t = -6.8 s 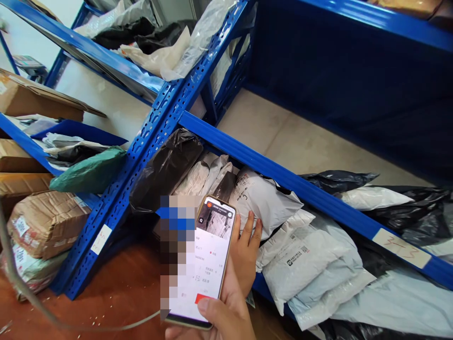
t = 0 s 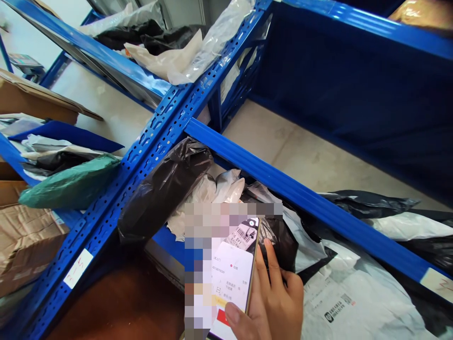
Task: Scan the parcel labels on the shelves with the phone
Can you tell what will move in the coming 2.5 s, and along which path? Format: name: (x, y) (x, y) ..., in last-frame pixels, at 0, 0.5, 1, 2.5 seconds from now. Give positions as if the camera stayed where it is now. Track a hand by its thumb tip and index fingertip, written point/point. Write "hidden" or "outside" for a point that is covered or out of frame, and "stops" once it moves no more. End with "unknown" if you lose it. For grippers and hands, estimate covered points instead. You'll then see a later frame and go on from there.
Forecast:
smartphone: (230, 279) (225, 286) (212, 287) (182, 330)
right hand: (254, 268)/(247, 252) (253, 265)/(248, 256) (256, 273)/(251, 244) (243, 285)/(271, 254)

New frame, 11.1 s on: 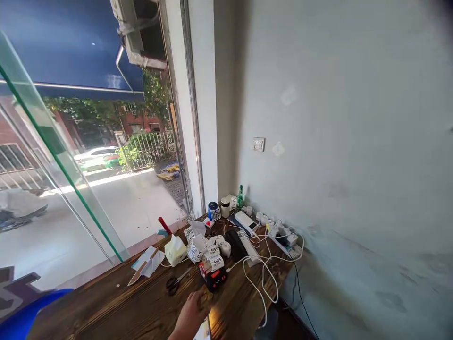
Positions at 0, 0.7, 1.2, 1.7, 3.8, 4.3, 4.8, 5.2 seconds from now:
black and red label printer: (214, 275) (214, 275) (217, 281) (216, 281) (216, 264) (216, 265) (215, 262) (215, 253)
strip of printed number labels: (211, 254) (209, 236) (215, 246) (212, 237) stops
left hand: (205, 310)/(204, 293) (212, 246)/(211, 252) (214, 298)/(206, 271) (213, 291)/(200, 270) (210, 276)/(209, 273) (208, 278)/(209, 274) (208, 276)/(211, 273) (210, 279)/(209, 274)

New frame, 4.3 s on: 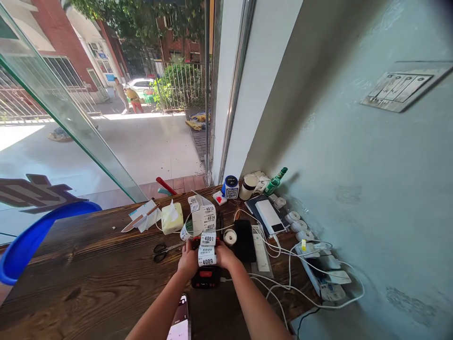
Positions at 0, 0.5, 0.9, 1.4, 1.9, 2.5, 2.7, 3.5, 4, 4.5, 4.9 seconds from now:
black and red label printer: (206, 271) (205, 271) (204, 270) (204, 266) (201, 261) stops
strip of printed number labels: (207, 240) (207, 240) (207, 233) (206, 201) (212, 221) stops
full white label roll: (230, 237) (230, 237) (230, 237) (230, 237) (229, 238) (233, 250) (225, 257) (212, 260) (207, 264) (220, 262) (215, 274)
small used label roll remnant: hidden hidden hidden (202, 256) (204, 259) hidden hidden (193, 278) (194, 285) (195, 292) (200, 298)
left hand: (199, 259)/(202, 251) (199, 258)/(205, 253) (200, 265)/(201, 256) (200, 263)/(200, 256) (197, 256)/(204, 252) (196, 259)/(203, 255) (199, 257)/(203, 255) (196, 254)/(199, 265) (201, 253)/(206, 267) (205, 260)/(212, 273) (217, 269)/(214, 280)

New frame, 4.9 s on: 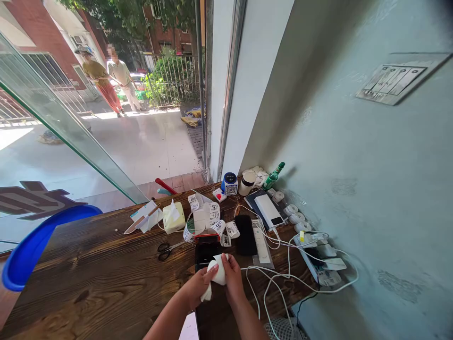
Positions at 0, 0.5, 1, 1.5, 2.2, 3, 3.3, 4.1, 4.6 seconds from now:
black and red label printer: (206, 257) (206, 257) (206, 257) (206, 257) (206, 257) (206, 257) (206, 257) (206, 257) (203, 266)
full white label roll: (219, 269) (222, 263) (216, 255) (209, 254) (208, 254) (209, 256) (211, 252) stops
small used label roll remnant: (206, 293) (203, 270) (202, 254) hidden hidden hidden hidden hidden hidden
left hand: (221, 265)/(219, 275) (210, 268)/(209, 260) (201, 254)/(199, 251) (200, 254)/(205, 252) (200, 253)/(207, 247) (197, 253)/(199, 251) (202, 252)/(207, 247) (204, 257)/(210, 248) (200, 247)/(203, 235)
right hand: (223, 253)/(221, 260) (223, 250)/(219, 255) (214, 255)/(216, 249) (207, 254)/(208, 251) (210, 253)/(208, 252) (217, 262)/(214, 261) (218, 262)/(215, 260) (218, 261)/(213, 263) (217, 261)/(213, 264)

